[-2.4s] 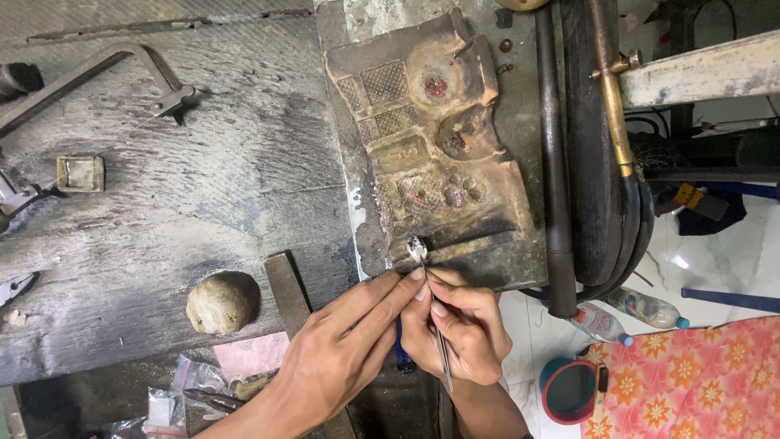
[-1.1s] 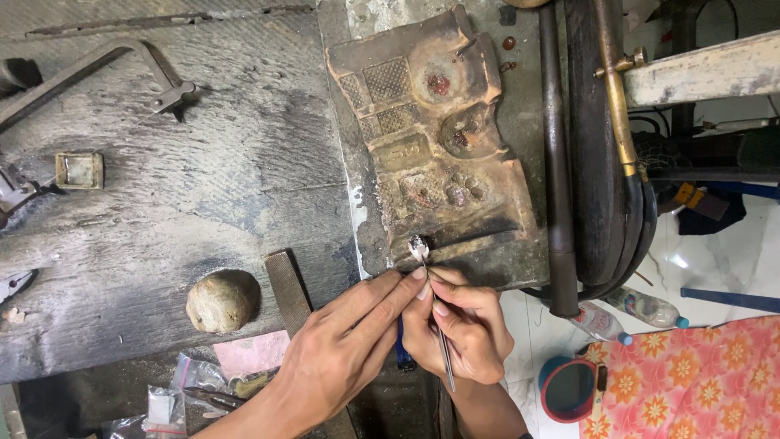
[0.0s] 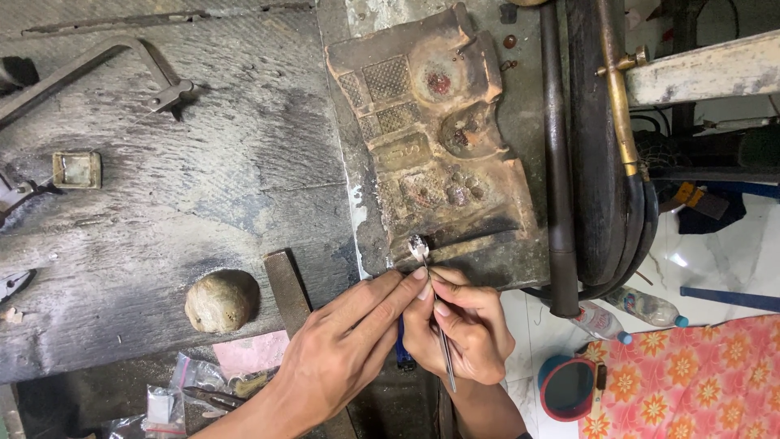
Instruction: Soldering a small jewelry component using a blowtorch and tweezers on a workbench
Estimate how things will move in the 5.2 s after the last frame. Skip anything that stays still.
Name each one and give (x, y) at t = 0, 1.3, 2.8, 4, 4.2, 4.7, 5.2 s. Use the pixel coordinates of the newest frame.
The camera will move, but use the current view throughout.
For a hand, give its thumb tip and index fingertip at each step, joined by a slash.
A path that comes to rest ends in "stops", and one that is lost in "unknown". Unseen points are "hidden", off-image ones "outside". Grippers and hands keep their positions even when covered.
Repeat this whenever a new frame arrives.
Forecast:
metal tweezers: (440, 327) (437, 328) (363, 435) (163, 389) (155, 407) (113, 273) (119, 186)
left hand: (400, 324)/(417, 283) (399, 329)/(410, 290) (198, 428)/(203, 400) outside/(84, 424) outside/(86, 420) stops
right hand: (433, 284)/(443, 316) (430, 289)/(440, 305) (327, 396)/(346, 402) (141, 370)/(152, 394) (129, 385)/(136, 404) (71, 257)/(103, 285) (100, 179)/(117, 199)

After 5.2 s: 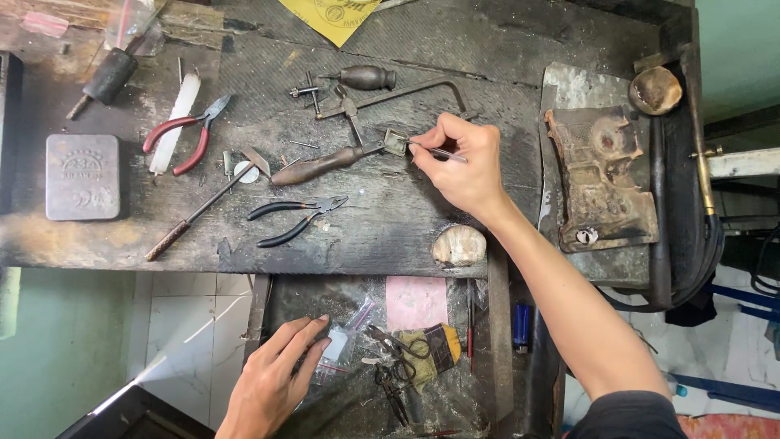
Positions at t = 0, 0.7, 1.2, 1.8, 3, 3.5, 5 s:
metal tweezers: (435, 151) (608, 285) (586, 315) (588, 336) (585, 341) (595, 308) (586, 290)
left hand: (325, 344)/(325, 322) (371, 340)/(373, 325) (592, 305)/(589, 285) (615, 291)/(613, 292) (597, 299)/(600, 307) (607, 280)/(604, 279) (605, 283)/(618, 259)
right hand: (417, 146)/(435, 158) (599, 273)/(626, 283) (613, 299)/(636, 317) (629, 315)/(661, 327) (626, 326)/(647, 327) (625, 293)/(650, 299) (615, 262)/(636, 277)

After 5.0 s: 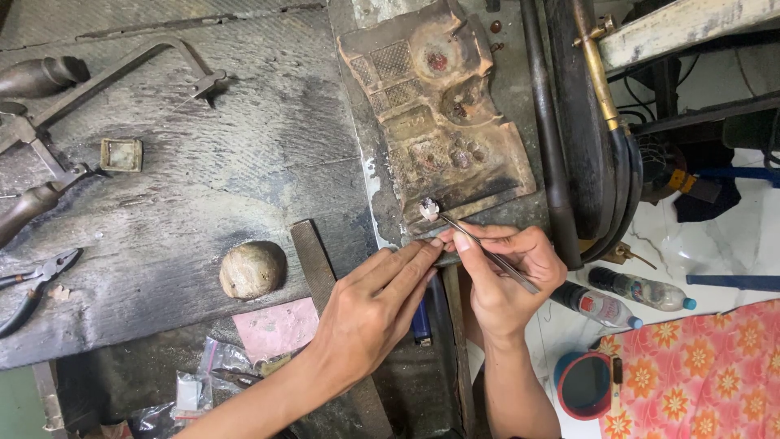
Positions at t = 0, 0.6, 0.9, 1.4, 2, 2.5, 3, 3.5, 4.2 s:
metal tweezers: (487, 252) (487, 251) (494, 268) (395, 331) stops
long flat metal file: (323, 274) (323, 274) (323, 274) (323, 274) (343, 404) (401, 394) (401, 362) (388, 425) (388, 425)
jeweler's saw with wooden handle: (67, 122) (67, 122) (67, 122) (67, 122) (67, 122) (67, 122) (67, 122) outside outside
left hand: (431, 278)/(438, 243) (429, 280)/(439, 242) (433, 297)/(439, 261) (263, 438)/(265, 411) outside outside (16, 359)/outside outside (6, 366)/outside
right hand: (460, 236)/(488, 253) (460, 237)/(490, 254) (467, 257)/(496, 269) (399, 395)/(397, 364) outside/(395, 436) (411, 424)/(428, 398) (414, 388)/(439, 366) (445, 394)/(456, 381) (599, 116)/(643, 86)

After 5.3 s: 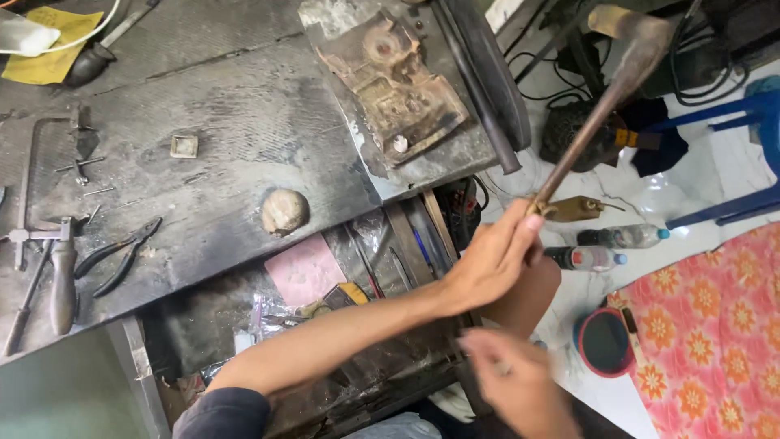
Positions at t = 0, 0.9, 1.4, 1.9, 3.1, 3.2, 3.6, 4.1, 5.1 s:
brass blowtorch: (573, 152) (545, 148) (505, 139) (498, 146) (491, 219) (490, 219) (489, 218) (467, 220) (468, 224)
blue lighter: (423, 248) (423, 248) (412, 250) (419, 259) (467, 162) (467, 160) (457, 169) (418, 269) (418, 269)
left hand: (536, 223)/(541, 231) (504, 226)/(519, 236) (488, 224)/(482, 199) (481, 231)/(484, 206) (498, 293)/(494, 269) (498, 293)/(494, 269) (498, 292)/(494, 267) (488, 284)/(470, 251) (322, 309)/(308, 257)
right hand: (475, 352)/(468, 341) (425, 316)/(423, 330) (395, 382)/(395, 385) (420, 410)/(425, 403) (450, 160)/(452, 163) (448, 151)/(444, 137) (438, 169)/(444, 156) (459, 232)/(449, 225) (483, 271)/(492, 261)

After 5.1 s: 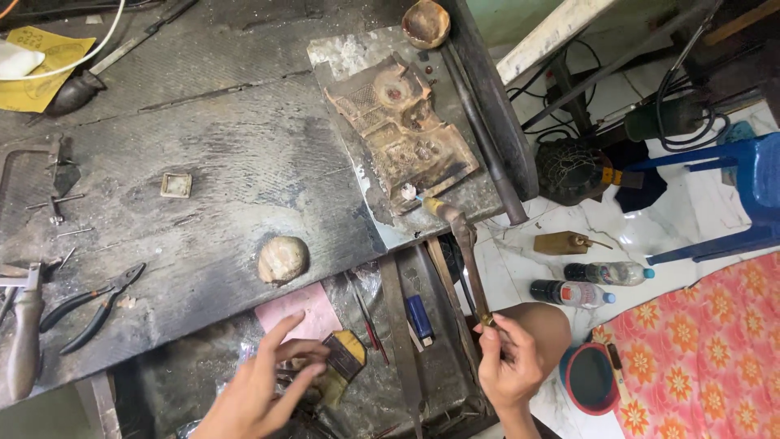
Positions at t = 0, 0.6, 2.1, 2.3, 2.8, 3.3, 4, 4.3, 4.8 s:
left hand: (320, 373)/(306, 314) (304, 372)/(317, 347) (295, 366)/(312, 345) stops

